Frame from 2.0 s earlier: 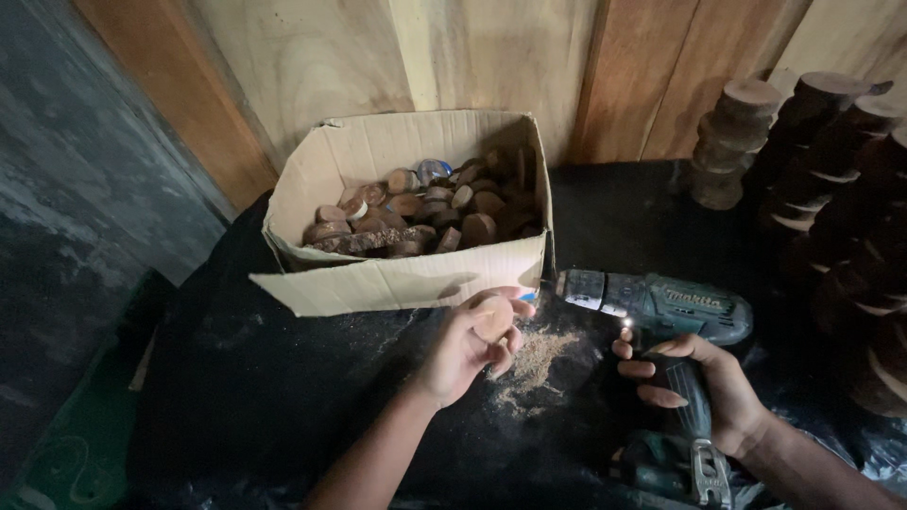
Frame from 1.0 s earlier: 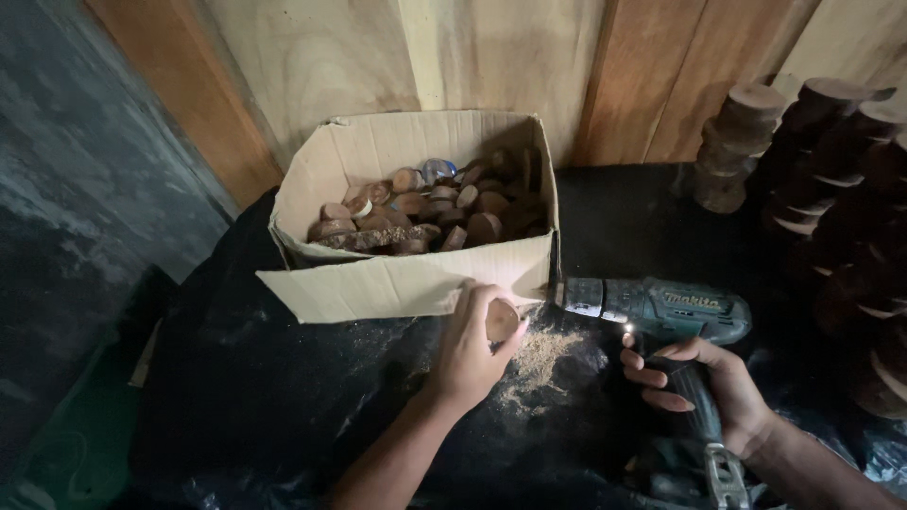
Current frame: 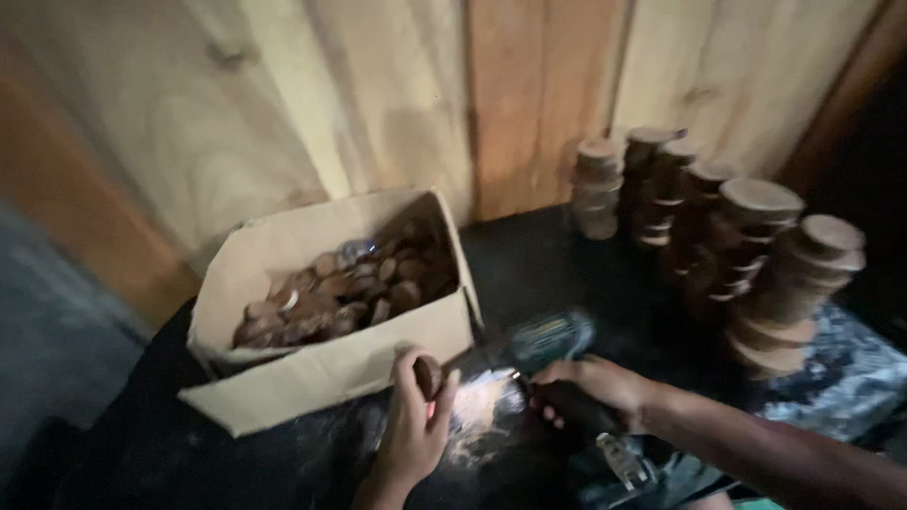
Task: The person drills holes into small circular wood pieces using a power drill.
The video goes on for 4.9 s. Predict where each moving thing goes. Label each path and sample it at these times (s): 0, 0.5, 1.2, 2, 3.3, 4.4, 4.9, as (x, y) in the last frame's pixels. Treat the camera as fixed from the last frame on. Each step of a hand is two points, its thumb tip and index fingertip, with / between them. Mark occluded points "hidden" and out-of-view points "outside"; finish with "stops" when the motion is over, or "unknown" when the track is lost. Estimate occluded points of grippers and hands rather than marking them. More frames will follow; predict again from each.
small round wood slice: (428, 377) (462, 363) (554, 237) (594, 149) stops
left hand: (453, 378)/(434, 357) (484, 377)/(462, 345) (508, 305)/(457, 244) (434, 336)/(410, 309) (465, 343)/(459, 322) (290, 305)/(276, 311) (270, 281)/(270, 285)
right hand: (534, 375)/(532, 399) (529, 370)/(560, 344) (535, 253)/(548, 227) (589, 150)/(590, 140) (545, 377)/(593, 394) unknown

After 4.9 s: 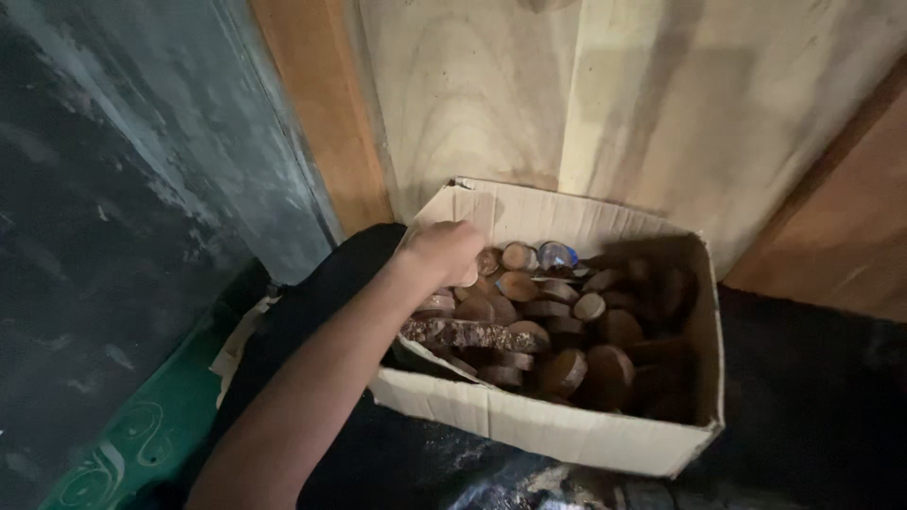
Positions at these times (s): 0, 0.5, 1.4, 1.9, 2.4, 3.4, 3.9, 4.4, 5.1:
small round wood slice: hidden (595, 376) outside outside outside outside (634, 505) (626, 503) (623, 499)
left hand: (463, 266)/(460, 266) (584, 411)/(626, 338) outside outside outside outside (630, 503)/(645, 496) (625, 505)/(641, 471) outside/(645, 484)

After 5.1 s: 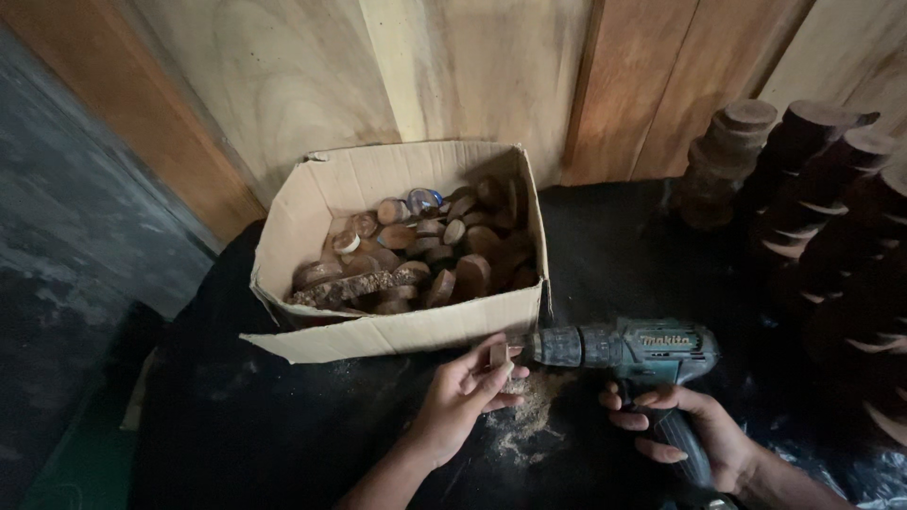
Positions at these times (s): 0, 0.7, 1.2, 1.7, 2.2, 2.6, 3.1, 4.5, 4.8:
left hand: (507, 371)/(515, 341) (506, 368)/(512, 347) (508, 369)/(513, 349) (507, 376)/(512, 344) (507, 378)/(497, 335) (508, 378)/(500, 336) (507, 379)/(503, 337) (510, 385)/(513, 349) (511, 386)/(515, 352)
right hand: (643, 403)/(613, 397) (643, 398)/(613, 401) (644, 401)/(614, 393) (645, 409)/(606, 395) (645, 377)/(615, 395) (640, 406)/(611, 393) (642, 388)/(617, 396) (640, 404)/(618, 400) (639, 404)/(623, 400)

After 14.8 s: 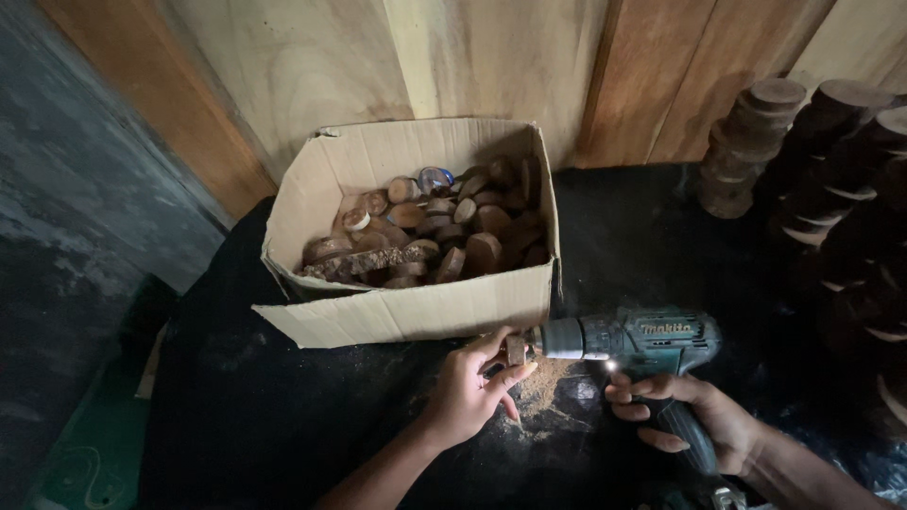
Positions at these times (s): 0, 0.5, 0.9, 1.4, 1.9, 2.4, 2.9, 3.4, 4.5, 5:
left hand: (529, 370)/(525, 325) (530, 370)/(529, 333) (531, 371)/(527, 329) (531, 371)/(532, 335) (527, 371)/(526, 338) (523, 369)/(521, 336) (518, 366)/(517, 333) (521, 370)/(519, 338) (522, 365)/(518, 338) (527, 374)/(524, 344)

